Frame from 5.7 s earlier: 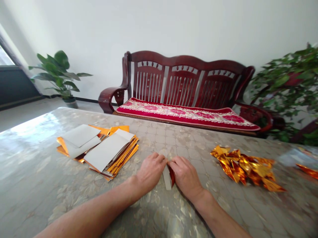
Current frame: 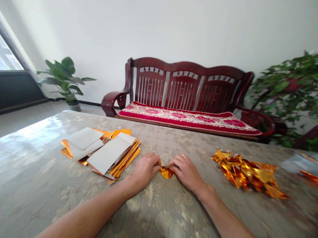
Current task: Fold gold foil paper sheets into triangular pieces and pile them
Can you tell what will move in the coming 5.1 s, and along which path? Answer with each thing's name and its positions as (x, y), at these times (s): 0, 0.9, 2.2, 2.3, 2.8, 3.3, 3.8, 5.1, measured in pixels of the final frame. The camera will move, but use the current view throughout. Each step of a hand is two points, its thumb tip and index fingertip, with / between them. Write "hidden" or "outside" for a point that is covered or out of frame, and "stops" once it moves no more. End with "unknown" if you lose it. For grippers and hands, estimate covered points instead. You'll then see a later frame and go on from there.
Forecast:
left hand: (159, 166)/(159, 167) (158, 174)/(158, 175) (162, 173)/(159, 172) (162, 171)/(160, 172) (165, 171)/(167, 170) (166, 166)/(166, 167) (169, 165)/(165, 162) (166, 157)/(164, 164)
right hand: (172, 166)/(171, 168) (173, 170)/(170, 171) (172, 172)/(173, 171) (173, 173)/(175, 174) (176, 168)/(177, 172) (170, 171)/(171, 167) (171, 167)/(166, 157) (171, 168)/(164, 156)

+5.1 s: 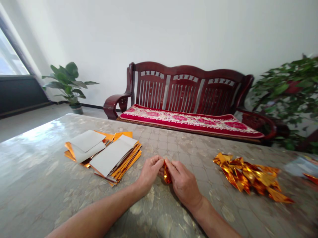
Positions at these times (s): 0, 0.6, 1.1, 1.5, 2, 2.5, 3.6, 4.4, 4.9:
gold foil paper piece: (166, 173) (165, 166) (167, 166) (169, 168) (166, 166) (167, 165) (170, 167) stops
left hand: (167, 159)/(165, 166) (165, 157)/(162, 160) (167, 159)/(163, 160) (169, 163)/(167, 165) (171, 163)/(168, 165) (168, 162)/(165, 162) (167, 165)/(171, 168) (166, 169)/(170, 172) (169, 168)/(168, 171)
right hand: (172, 171)/(165, 159) (172, 172)/(171, 157) (176, 170)/(174, 165) (177, 171)/(171, 165) (176, 170)/(166, 164) (178, 174)/(171, 160) (177, 167)/(172, 167) stops

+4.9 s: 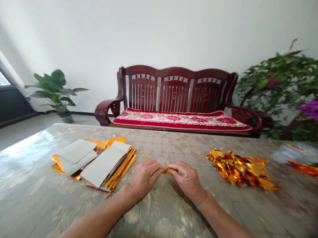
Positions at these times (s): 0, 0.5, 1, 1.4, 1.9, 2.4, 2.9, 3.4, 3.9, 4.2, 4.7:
gold foil paper piece: (166, 170) (165, 170) (163, 163) (167, 166) (164, 179) (164, 182) (165, 183) (167, 187) (163, 166) stops
left hand: (163, 170)/(163, 173) (160, 169)/(162, 172) (158, 165)/(159, 170) (165, 173)/(168, 172) (162, 166)/(164, 164) (167, 167)/(162, 173) (168, 172)/(164, 173) (167, 175)/(165, 176) (159, 160)/(155, 156) (159, 161)/(154, 161) (157, 164)/(154, 164)
right hand: (169, 169)/(166, 168) (171, 168)/(169, 172) (172, 166)/(169, 168) (169, 166)/(168, 172) (169, 170)/(172, 180) (166, 171)/(169, 177) (166, 172)/(171, 179) (167, 170)/(171, 179) (174, 163)/(171, 165) (173, 165)/(171, 163) (173, 166)/(171, 166)

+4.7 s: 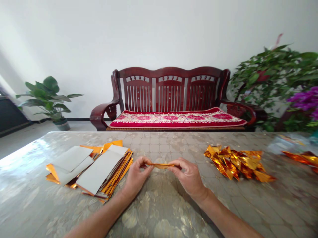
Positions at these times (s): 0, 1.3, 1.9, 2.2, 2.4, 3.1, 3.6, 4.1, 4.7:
gold foil paper piece: (161, 165) (162, 172) (161, 175) (162, 175) (161, 178) (162, 179) (161, 179) (161, 174) (163, 171)
left hand: (154, 165)/(151, 166) (161, 172)/(162, 172) (161, 170)/(160, 178) (160, 169)/(161, 176) (162, 169)/(162, 177) (167, 167)/(164, 176) (162, 169)/(162, 177) (161, 172)/(164, 174) (160, 170)/(161, 174)
right hand: (169, 166)/(168, 166) (166, 170)/(167, 175) (166, 168)/(168, 176) (165, 169)/(166, 174) (168, 165)/(170, 174) (167, 166)/(167, 170) (164, 170)/(166, 171) (163, 170)/(166, 171) (164, 171)/(167, 175)

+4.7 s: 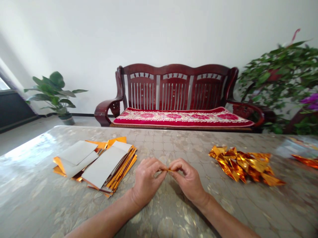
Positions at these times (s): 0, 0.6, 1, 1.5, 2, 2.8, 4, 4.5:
gold foil paper piece: (167, 170) (167, 170) (167, 169) (168, 162) (166, 165) (165, 169) stops
left hand: (164, 169)/(166, 172) (165, 169)/(165, 173) (166, 169)/(167, 171) (157, 158)/(163, 155) (159, 162)/(159, 160) (156, 168)/(158, 171) (159, 172)/(163, 173) (159, 172)/(164, 174)
right hand: (169, 170)/(172, 173) (170, 172)/(167, 172) (170, 168)/(170, 170) (177, 158)/(179, 161) (174, 163)/(176, 165) (173, 171)/(169, 171) (173, 173)/(167, 174) (169, 173)/(162, 174)

